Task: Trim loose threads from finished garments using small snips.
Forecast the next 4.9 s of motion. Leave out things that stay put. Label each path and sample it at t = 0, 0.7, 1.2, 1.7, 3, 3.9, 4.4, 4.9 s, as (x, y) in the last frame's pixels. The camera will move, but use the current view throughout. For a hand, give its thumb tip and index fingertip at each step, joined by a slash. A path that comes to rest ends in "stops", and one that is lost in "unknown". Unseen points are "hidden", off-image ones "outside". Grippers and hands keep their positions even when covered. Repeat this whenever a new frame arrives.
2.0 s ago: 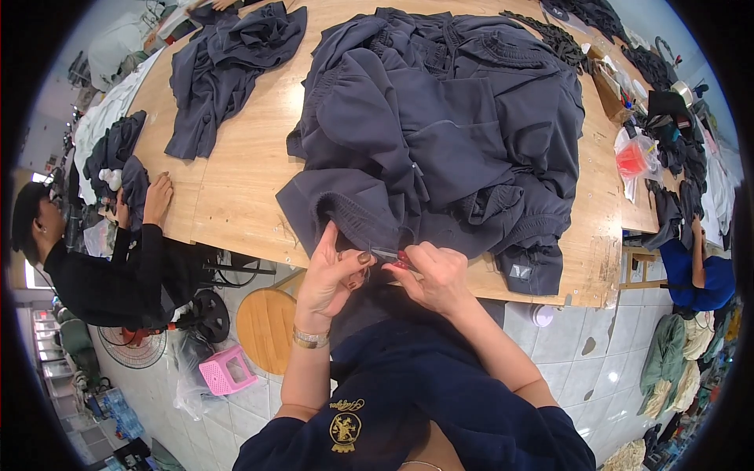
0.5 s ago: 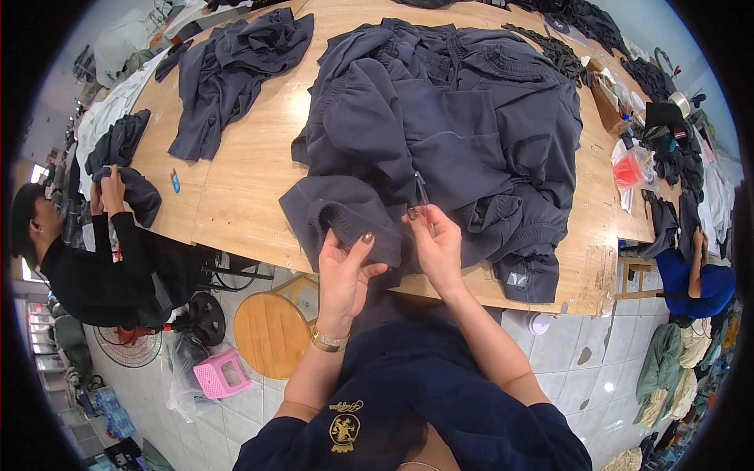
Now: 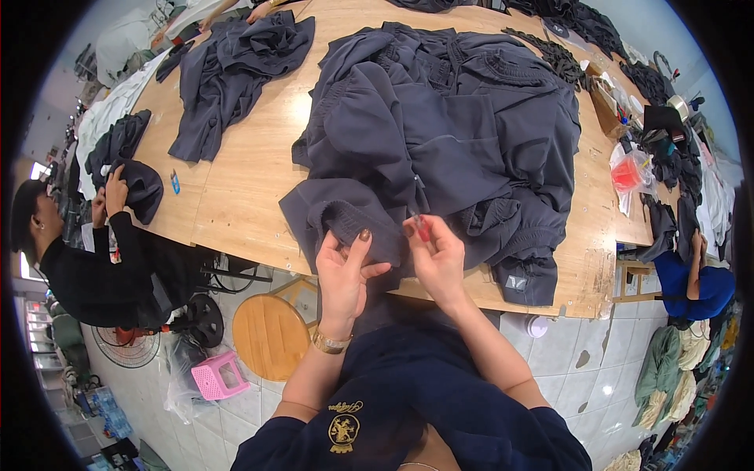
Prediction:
red-handled thread snips: (419, 225) (399, 248) (427, 205) (392, 246) (409, 240) (414, 223) (428, 200) (411, 241)
left hand: (366, 234)/(363, 220) (371, 232)/(370, 221) (366, 232)/(368, 219) (378, 242)/(371, 224) (352, 226)/(354, 213) (368, 234)/(367, 218) (374, 233)/(373, 220) (373, 233)/(390, 230)
right hand: (409, 234)/(410, 225) (405, 249)/(405, 230) (415, 231)/(416, 224) (404, 248)/(406, 232) (400, 252)/(420, 247) (404, 221)/(409, 223) (417, 212)/(414, 214) (425, 237)/(426, 227)

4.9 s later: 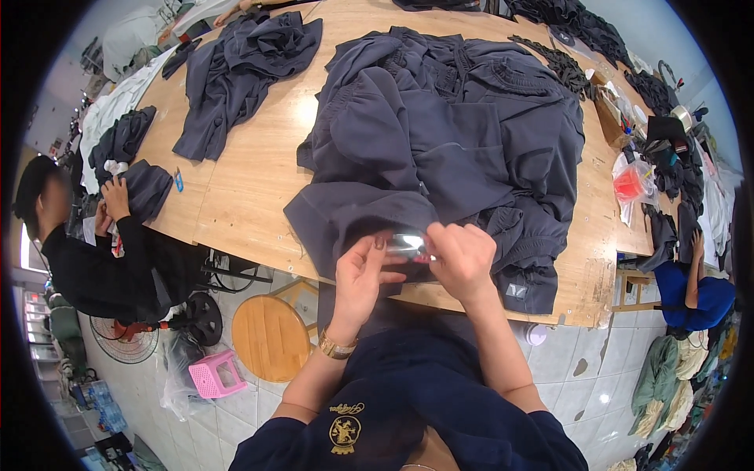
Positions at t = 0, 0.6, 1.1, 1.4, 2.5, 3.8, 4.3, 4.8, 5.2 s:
red-handled thread snips: (415, 247) (445, 242) (473, 213) (476, 201) (471, 194) (407, 232) (396, 212) (380, 197) (343, 229)
dark gray jogger pants: (365, 192) (366, 193) (373, 193) (375, 193) (385, 196) (390, 184) (394, 164) (407, 160) (375, 182)
left hand: (377, 238)/(394, 236) (336, 221)/(375, 216) (358, 222)/(346, 234) (388, 257)/(384, 229) (373, 255)/(344, 232) (408, 242)/(410, 234) (407, 219)/(410, 216) (386, 203)/(380, 197) (351, 232)/(341, 223)
right hand: (429, 244)/(430, 234) (422, 246)/(432, 231) (451, 223)/(457, 227) (459, 211)/(452, 205) (460, 209)/(442, 201) (427, 234)/(421, 213) (435, 215)/(442, 192) (568, 121)/(576, 114) (553, 104)/(560, 96)

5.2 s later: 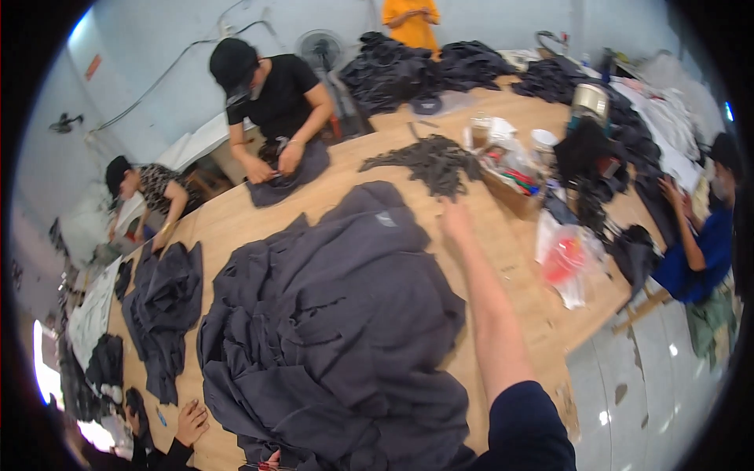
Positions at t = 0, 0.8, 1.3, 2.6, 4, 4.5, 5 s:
red-handled thread snips: (270, 464) (267, 468) (274, 466) outside outside stops
dark gray jogger pants: (283, 418) (281, 421) (289, 419) (268, 443) (276, 437) stops
bundle of dark drawstrings: (434, 162) (450, 183) (453, 208) hidden (449, 85) (395, 233) (391, 221)
left hand: (272, 468)/(269, 456) (268, 468)/(269, 458) (273, 468)/(283, 460) outside outside stops
right hand: (441, 218)/(446, 200) (523, 203)/(507, 194) (468, 264)/(488, 236) unknown

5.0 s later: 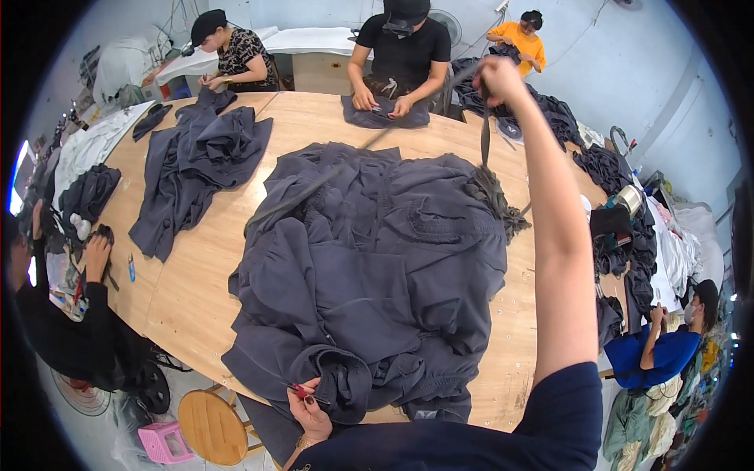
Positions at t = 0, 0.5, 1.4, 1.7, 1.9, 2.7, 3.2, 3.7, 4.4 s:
red-handled thread snips: (302, 392) (296, 395) (292, 391) (285, 381) (309, 378) (360, 340) (323, 358) (326, 407) (315, 349)
dark gray jogger pants: (297, 326) (294, 325) (304, 322) (297, 322) (304, 325) (284, 345) (273, 356) (262, 359) (261, 325)
bundle of dark drawstrings: (492, 191) (487, 201) (513, 214) stops
left hand: (307, 398)/(307, 391) (303, 395)/(306, 389) (298, 395)/(299, 389) (293, 388)/(297, 383) (307, 385)/(306, 382) (253, 369)/(245, 358) (252, 375)/(244, 365) (257, 370)/(274, 370) (262, 345)/(271, 343)
right hand: (485, 75)/(476, 77) (502, 143)/(507, 124) (525, 194)/(532, 184) (435, 296)/(430, 291) (320, 392)/(313, 366) (345, 353)/(348, 346) (307, 366)/(313, 369) (315, 402)/(322, 402) (309, 351)/(313, 358)

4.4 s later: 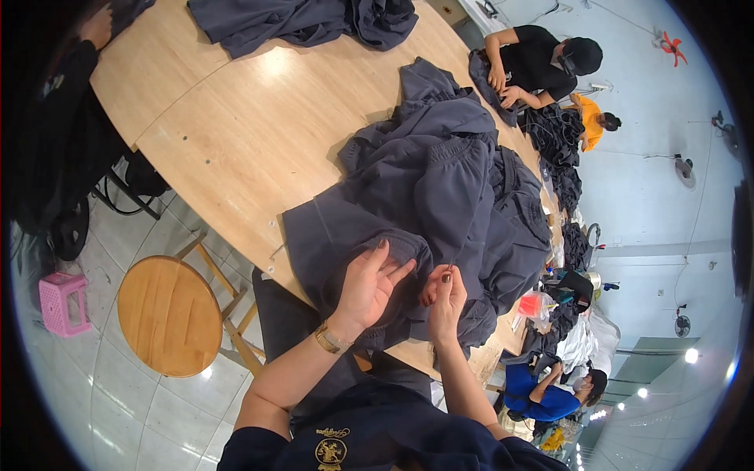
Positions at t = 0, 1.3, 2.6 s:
red-handled thread snips: (449, 272) (456, 312) (488, 290)
dark gray jogger pants: (383, 218) (473, 259) (465, 241)
left hand: (382, 244)/(397, 245) (460, 291)/(466, 302) (476, 280)/(464, 275)
right hand: (443, 272)/(433, 279) (447, 321)/(456, 317) (463, 289)/(471, 296)

